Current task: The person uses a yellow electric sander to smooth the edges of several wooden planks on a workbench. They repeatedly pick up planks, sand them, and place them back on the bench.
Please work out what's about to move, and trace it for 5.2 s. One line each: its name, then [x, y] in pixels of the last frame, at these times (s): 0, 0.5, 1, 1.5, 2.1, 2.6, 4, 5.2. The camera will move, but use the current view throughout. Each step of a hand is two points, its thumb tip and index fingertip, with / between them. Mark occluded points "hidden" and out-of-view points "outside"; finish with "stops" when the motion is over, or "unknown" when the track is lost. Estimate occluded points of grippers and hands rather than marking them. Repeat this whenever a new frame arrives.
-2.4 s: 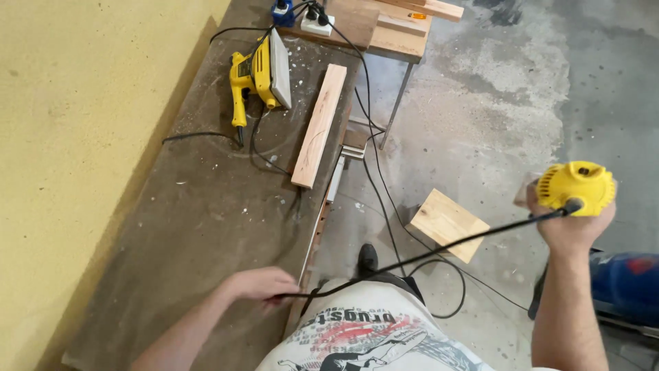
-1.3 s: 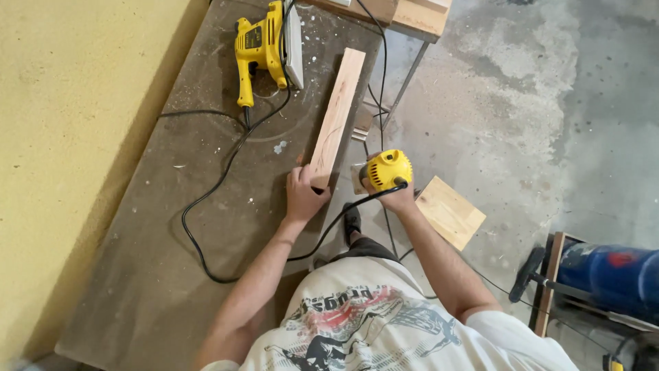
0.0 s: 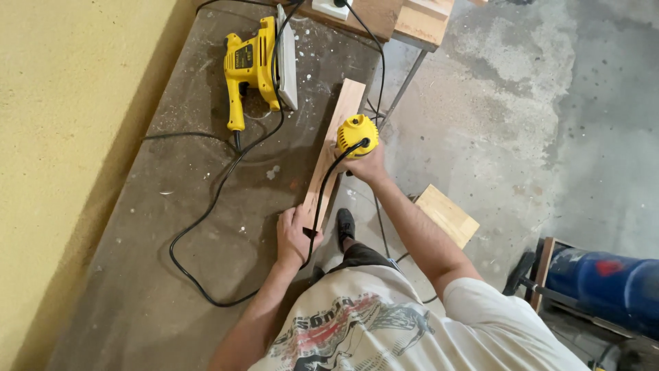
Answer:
yellow handheld trim router with black cord: [356, 138] [377, 64] [445, 93] [499, 248] [482, 370] [393, 229] [361, 134] [482, 142]
short pale wooden plank: [334, 155] [332, 148] [343, 149] [330, 152] [328, 156] [337, 179] [335, 168] [321, 177]
left hand: [318, 233]/[304, 208] [314, 236]/[299, 209] [317, 229]/[299, 199] [303, 204]/[294, 192] [308, 195]/[296, 185] [325, 237]/[306, 214] [321, 240]/[305, 217] [280, 239]/[264, 208]
right hand: [331, 155]/[349, 136] [351, 80]/[364, 75] [412, 98]/[427, 80] [448, 241]/[468, 225] [441, 362]/[467, 337] [366, 238]/[379, 225] [342, 149]/[353, 137] [446, 145]/[460, 140]

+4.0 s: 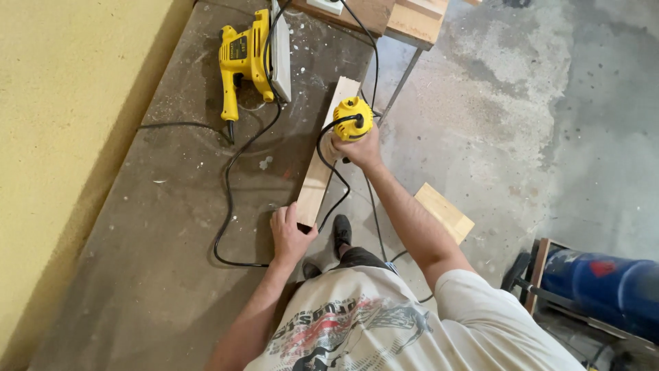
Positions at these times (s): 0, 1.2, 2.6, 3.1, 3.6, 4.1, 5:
yellow handheld trim router with black cord: [351, 121] [470, 129] [503, 296] [440, 199] [356, 181] [334, 176] [355, 87]
short pale wooden plank: [326, 155] [311, 163] [326, 159] [321, 158] [320, 159] [320, 156] [311, 161]
left hand: [313, 228]/[296, 205] [271, 226]/[256, 194] [337, 162]/[345, 159] [305, 290]/[284, 299] [311, 240]/[282, 207] [312, 231]/[296, 205] [297, 237]/[282, 209]
right hand: [332, 135]/[344, 124] [435, 132]/[448, 127] [472, 284]/[492, 270] [408, 204]/[420, 187] [332, 196]/[345, 182] [314, 190]/[325, 176] [335, 105]/[345, 93]

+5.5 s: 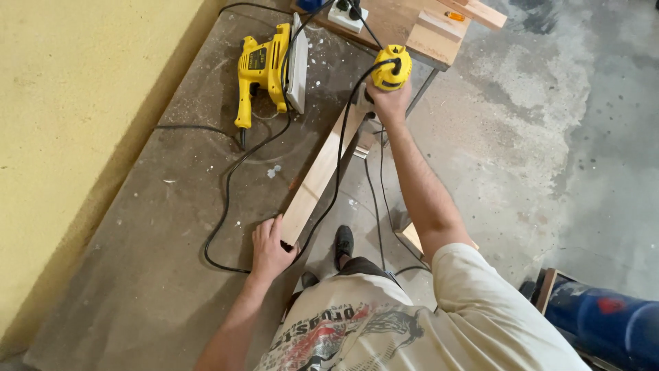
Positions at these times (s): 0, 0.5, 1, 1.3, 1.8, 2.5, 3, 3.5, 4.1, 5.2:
yellow handheld trim router with black cord: [390, 70] [456, 191] [455, 232] [454, 229] [388, 188] [343, 183] [344, 166] [376, 87] [403, 74] [550, 184]
short pale wooden plank: [322, 173] [313, 161] [315, 160] [320, 159] [329, 171] [329, 171] [328, 170] [329, 168] [329, 168] [434, 86]
left hand: [297, 243]/[280, 215] [284, 215]/[277, 204] [292, 205]/[278, 181] [297, 205]/[288, 188] [312, 234]/[298, 210] [314, 235]/[297, 213] [312, 237]/[297, 213] [311, 238]/[296, 213] [307, 237]/[293, 212] [440, 114]/[419, 85]
right hand: [368, 80]/[388, 68] [420, 188]/[437, 180] [418, 226]/[439, 222] [421, 228]/[437, 228] [362, 197]/[379, 188] [322, 195]/[337, 182] [323, 175]/[341, 161] [353, 102]/[371, 87] [378, 87]/[397, 75] [518, 178]/[542, 166]

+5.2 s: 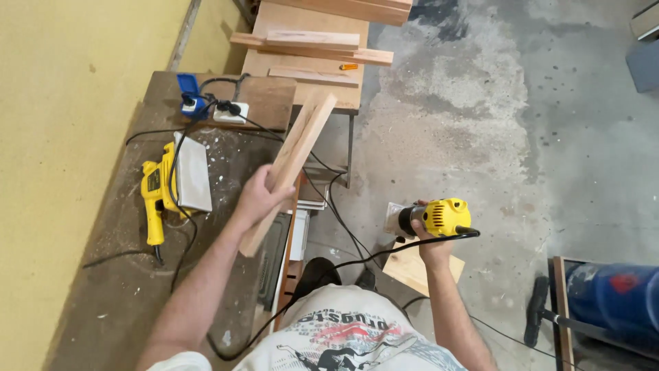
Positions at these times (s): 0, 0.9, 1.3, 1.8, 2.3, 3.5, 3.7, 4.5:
yellow handheld trim router with black cord: [439, 218] [439, 151] [428, 135] [435, 147] [471, 196] outside outside [312, 297]
short pale wooden plank: [289, 170] [309, 33] [307, 35] [307, 35] [307, 35] hidden hidden hidden
short pale wooden plank: [313, 76] [313, 76] [313, 76] [317, 47] [336, 40] [188, 325] [155, 331] [247, 253]
left hand: [300, 194]/[280, 171] [303, 28]/[309, 29] [315, 42]/[317, 33] [310, 50]/[322, 44] [322, 72]/[309, 47] [193, 356]/[171, 348] [160, 362]/[140, 353] [253, 310]/[222, 289]
right hand: [409, 221]/[426, 203] [422, 149]/[444, 136] [408, 136]/[430, 126] [417, 147]/[438, 136] [446, 196]/[467, 181] outside outside [290, 315]/[296, 291]

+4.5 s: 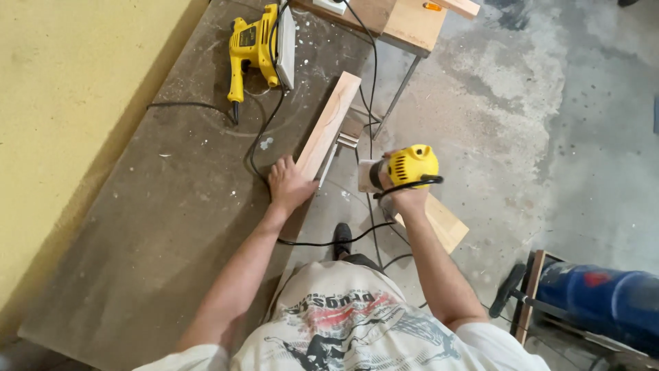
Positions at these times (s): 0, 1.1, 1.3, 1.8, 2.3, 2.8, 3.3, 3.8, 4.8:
yellow handheld trim router with black cord: [407, 168] [332, 151] [330, 149] [347, 107] [367, 54] [383, 41] [468, 176] [475, 231] [471, 176]
short pale wooden plank: [326, 130] [322, 138] [321, 137] [322, 138] [320, 134] [325, 137] [326, 137] [313, 128] [312, 131]
left hand: [323, 182]/[294, 157] [308, 202]/[293, 181] [308, 203]/[294, 181] [307, 205]/[293, 180] [307, 206]/[292, 181] [304, 204]/[290, 182] [308, 203]/[290, 173] [291, 179]/[277, 162] [350, 249]/[347, 256]
right hand: [378, 182]/[392, 160] [312, 164]/[323, 151] [310, 161]/[323, 147] [326, 123]/[340, 108] [346, 67]/[366, 54] [365, 51]/[388, 34] [433, 165]/[448, 162] [439, 221]/[458, 214] [435, 172]/[449, 161]

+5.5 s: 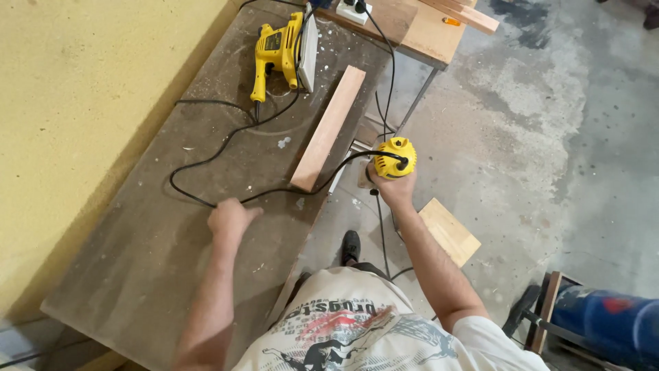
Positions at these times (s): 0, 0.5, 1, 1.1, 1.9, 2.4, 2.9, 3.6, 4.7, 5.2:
yellow handheld trim router with black cord: [393, 160] [371, 153] [345, 162] [343, 163] [355, 120] [377, 70] [385, 46] [431, 141] [412, 165] [402, 163]
short pale wooden plank: [327, 129] [329, 127] [336, 136] [335, 136] [334, 142] [330, 143] [332, 143] [246, 223] [295, 159] [324, 142]
left hand: [266, 212]/[243, 214] [323, 186]/[300, 165] [318, 204]/[308, 179] [319, 206]/[310, 179] [317, 209]/[306, 180] [313, 212]/[303, 181] [312, 207]/[299, 183] [253, 227]/[207, 200] [357, 113]/[341, 100] [324, 129]/[287, 102]
right hand: [366, 166]/[384, 156] [347, 164]/[364, 150] [323, 173]/[337, 159] [321, 175]/[334, 159] [335, 133]/[351, 116] [357, 81]/[375, 68] [369, 58]/[389, 41] [400, 147]/[424, 136] [387, 173]/[416, 158] [376, 170]/[397, 160]

